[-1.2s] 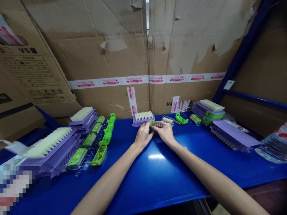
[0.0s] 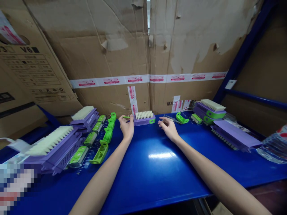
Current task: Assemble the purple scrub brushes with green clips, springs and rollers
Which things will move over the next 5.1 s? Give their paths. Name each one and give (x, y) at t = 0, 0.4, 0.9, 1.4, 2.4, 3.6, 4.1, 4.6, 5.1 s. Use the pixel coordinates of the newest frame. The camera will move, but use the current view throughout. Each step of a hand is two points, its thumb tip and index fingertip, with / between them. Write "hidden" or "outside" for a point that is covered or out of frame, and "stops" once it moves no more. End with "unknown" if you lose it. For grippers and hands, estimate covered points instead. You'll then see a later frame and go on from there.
purple scrub brush with green clip: (144, 118) (144, 118) (146, 120) (147, 121) (150, 121) (150, 121) (151, 120) (151, 119) (147, 118)
small green insert: (126, 118) (131, 119) (127, 120) (123, 121) hidden (139, 122) (140, 119) (142, 115) (143, 114)
left hand: (132, 115)/(126, 115) (135, 120)/(132, 116) (129, 119)/(127, 117) (123, 115)/(124, 115) (137, 115)/(137, 113) (140, 120)/(141, 120) (141, 117)/(141, 118) (145, 118)/(139, 112) (152, 126)/(140, 112)
right hand: (158, 121)/(158, 118) (149, 125)/(149, 109) (149, 126)/(149, 109) (151, 129)/(149, 112) (153, 128)/(154, 111) (154, 127)/(154, 112) (153, 126)/(155, 112) (153, 126)/(156, 111) (151, 127)/(155, 110)

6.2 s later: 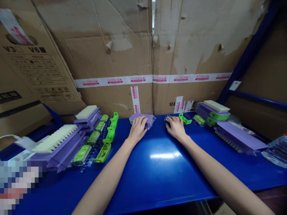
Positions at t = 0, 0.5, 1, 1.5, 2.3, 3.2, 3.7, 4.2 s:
white roller in green holder: hidden hidden hidden hidden (169, 122) (173, 121) (177, 117) (173, 118)
left hand: (146, 127)/(148, 118) (151, 130)/(148, 118) (151, 128)/(147, 118) stops
right hand: (167, 123)/(167, 118) (167, 124)/(167, 118) (167, 123)/(167, 118) (168, 122)/(167, 118) (171, 125)/(168, 119) (171, 115)/(170, 116) (171, 117)/(174, 115) (169, 118)/(173, 115)

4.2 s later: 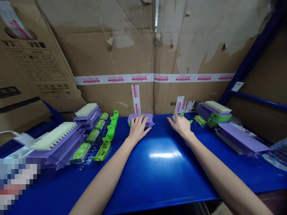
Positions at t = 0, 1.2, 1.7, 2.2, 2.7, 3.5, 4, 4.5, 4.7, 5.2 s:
white roller in green holder: (174, 118) (167, 121) (160, 123) (160, 124) (159, 123) (159, 121) (158, 121) (157, 122) stops
left hand: (150, 127)/(147, 117) (150, 127)/(147, 116) (152, 128)/(153, 120) (152, 130)/(153, 121) (151, 130)/(152, 119) (152, 128)/(150, 116) (152, 128)/(150, 116) (149, 126)/(150, 117) (148, 125)/(151, 118) (148, 125)/(152, 119)
right hand: (169, 118)/(173, 115) (167, 116)/(164, 118) (161, 119)/(160, 119) (159, 120)/(158, 120) (157, 119)/(157, 119) (158, 120)/(158, 114) (157, 121)/(158, 113) (156, 120)/(156, 114) (160, 117)/(154, 119) (159, 118)/(155, 122)

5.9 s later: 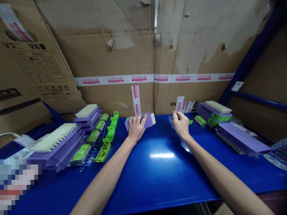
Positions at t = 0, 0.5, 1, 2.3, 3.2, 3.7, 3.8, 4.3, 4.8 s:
purple scrub brush with green clip: (139, 122) (140, 121) (143, 123) (145, 125) (151, 121) (151, 118) (151, 117) (156, 115) (164, 126)
white roller in green holder: (153, 119) (153, 120) (157, 123) (160, 126) (163, 122) (160, 116) (160, 115) (156, 107) (157, 116)
clear plastic roller cover: (172, 121) (170, 120) (163, 122) (160, 126) (164, 122) (161, 117) (161, 115) (156, 104) (155, 117)
left hand: (146, 124)/(146, 115) (147, 124)/(146, 115) (148, 126)/(151, 118) (154, 132)/(153, 120) (150, 127)/(146, 116) (146, 124)/(145, 116) (146, 123)/(144, 115) (152, 125)/(150, 118) (142, 122)/(139, 127)
right hand: (174, 112)/(170, 113) (169, 124)/(172, 116) (160, 122)/(164, 111) (158, 122)/(161, 113) (164, 118)/(164, 116) (168, 115)/(168, 109) (166, 116)/(169, 108) (152, 124)/(164, 108) (161, 126)/(171, 110)

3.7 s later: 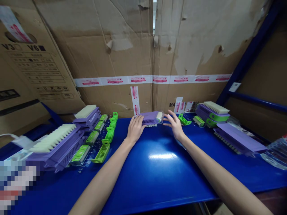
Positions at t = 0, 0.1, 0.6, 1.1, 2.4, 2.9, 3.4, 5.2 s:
purple scrub brush with green clip: (150, 118) (150, 117) (155, 116) (163, 127) (168, 129) (168, 129) (168, 129) hidden
white roller in green holder: (159, 116) (159, 115) (155, 107) (156, 116) hidden hidden hidden hidden
clear plastic roller cover: (161, 117) (160, 115) (155, 105) (155, 117) (157, 121) (157, 121) hidden hidden
purple scrub brush body: (239, 139) (239, 139) (239, 139) (239, 139) (228, 140) (186, 116) (142, 121) (148, 121)
left hand: (145, 124)/(144, 116) (146, 123)/(144, 116) (151, 125)/(149, 118) (142, 123)/(138, 128) (142, 125)/(139, 129) (142, 124)/(139, 127) (136, 118)/(137, 116) (143, 124)/(143, 117)
right hand: (167, 115)/(167, 110) (165, 116)/(168, 108) (151, 125)/(163, 109) (161, 126)/(170, 110) (226, 141)/(230, 135) (186, 121)/(188, 113) (143, 127)/(145, 123) unknown

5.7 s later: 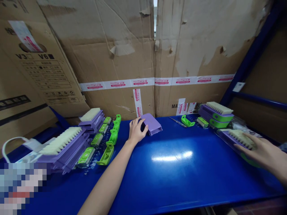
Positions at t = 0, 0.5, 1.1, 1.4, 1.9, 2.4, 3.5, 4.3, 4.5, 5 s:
purple scrub brush with green clip: (240, 145) (240, 144) (247, 148) stops
left hand: (146, 125)/(145, 119) (148, 125)/(146, 119) (153, 130)/(149, 119) (146, 125)/(147, 118) (150, 126)/(148, 118) stops
right hand: (236, 141)/(242, 134) (230, 136)/(240, 129) (166, 127)/(163, 123) (165, 124)/(162, 116) (167, 126)/(165, 115) (164, 130)/(161, 125) (167, 127)/(164, 124) (201, 122)/(201, 119) stops

